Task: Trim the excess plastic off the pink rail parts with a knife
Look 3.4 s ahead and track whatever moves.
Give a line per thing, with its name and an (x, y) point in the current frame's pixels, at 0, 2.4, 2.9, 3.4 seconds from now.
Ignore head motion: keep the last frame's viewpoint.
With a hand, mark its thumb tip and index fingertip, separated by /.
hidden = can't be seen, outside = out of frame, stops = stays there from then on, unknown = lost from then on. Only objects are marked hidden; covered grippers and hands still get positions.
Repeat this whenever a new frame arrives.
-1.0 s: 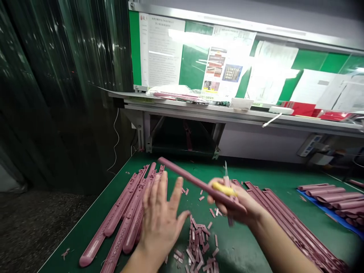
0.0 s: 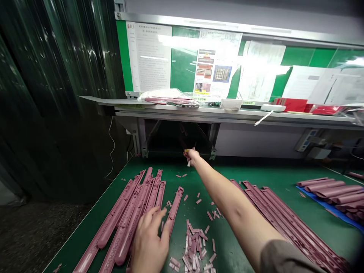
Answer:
small trimming knife: (191, 157) outside outside outside
long pink plastic rail: (173, 214) (175, 247) stops
long pink plastic rail: (184, 143) outside outside outside
left hand: (172, 221)/(171, 211) outside outside outside
right hand: (184, 147)/(184, 149) outside outside outside

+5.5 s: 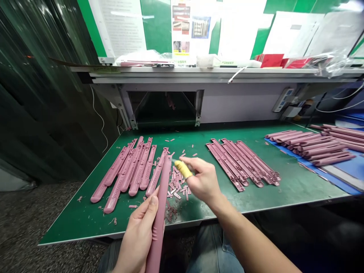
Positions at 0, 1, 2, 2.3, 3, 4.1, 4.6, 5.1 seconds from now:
small trimming knife: (183, 165) (178, 180) (170, 173) (169, 179) (170, 186) (173, 219) (181, 214) (185, 221)
long pink plastic rail: hidden (157, 232) (151, 224) (154, 219) (152, 220) (56, 225) (89, 215) (107, 210)
right hand: (183, 167)/(179, 159) (168, 187)/(181, 185) (166, 178)/(168, 185) (162, 181)/(172, 193) (163, 189)/(170, 194) (169, 228)/(162, 230) (161, 224)/(164, 221) (157, 238)/(163, 237)

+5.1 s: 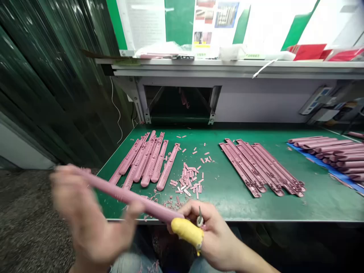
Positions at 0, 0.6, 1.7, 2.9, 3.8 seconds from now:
small trimming knife: (200, 218) (191, 206) (180, 211) (165, 240) hidden
long pink plastic rail: (125, 196) (115, 180) (139, 238) (150, 191) (147, 186)
left hand: (138, 195)/(113, 171) (144, 217)/(168, 211) (156, 239)/(162, 205) (154, 177)/(156, 178) (152, 176)/(150, 172)
right hand: (171, 231)/(176, 231) (166, 230)/(182, 220) (177, 207)/(184, 213) (150, 264)/(170, 246) unknown

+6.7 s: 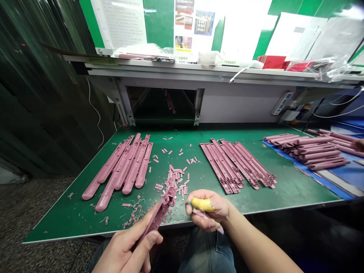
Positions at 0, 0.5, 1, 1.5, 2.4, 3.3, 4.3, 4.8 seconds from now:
small trimming knife: (204, 216) (175, 198) (173, 208) (184, 189) (147, 265) (170, 181) (170, 187) (183, 231)
long pink plastic rail: (149, 230) (94, 204) (117, 222) (138, 238) hidden (152, 236) (143, 257) outside
left hand: (156, 227)/(157, 205) (119, 216)/(146, 200) unknown
right hand: (196, 202)/(187, 212) (166, 209)/(177, 205) (174, 206)/(178, 211) (178, 194)/(171, 192) outside/(157, 268) (157, 194)/(172, 187) (155, 211)/(168, 190) outside/(184, 246)

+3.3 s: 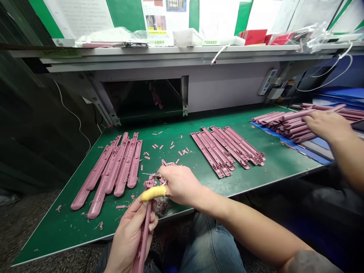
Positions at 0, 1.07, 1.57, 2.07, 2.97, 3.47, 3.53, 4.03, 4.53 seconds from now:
small trimming knife: (159, 177) (159, 183) (174, 224) outside (166, 239) (170, 214) (167, 203) (159, 215) (159, 218)
long pink plastic rail: (144, 235) (135, 260) outside hidden hidden (83, 252) (69, 253) (63, 210) (97, 270)
left hand: (149, 200)/(150, 195) (141, 202)/(141, 190) outside/(156, 248) outside unknown
right hand: (146, 192)/(164, 182) (145, 210)/(158, 186) outside/(177, 238) outside/(172, 261) (144, 271)/(144, 246) (162, 234)/(159, 226) (166, 216)/(161, 218) (152, 217)/(164, 217) (154, 217)/(165, 218)

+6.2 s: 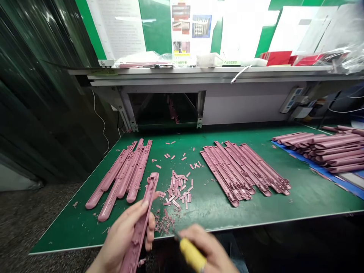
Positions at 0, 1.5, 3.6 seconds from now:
small trimming knife: (181, 240) (209, 221) (176, 200)
long pink plastic rail: (139, 227) hidden (154, 250)
right hand: (182, 254)/(174, 242) (195, 206)/(190, 225) (168, 206)/(180, 206)

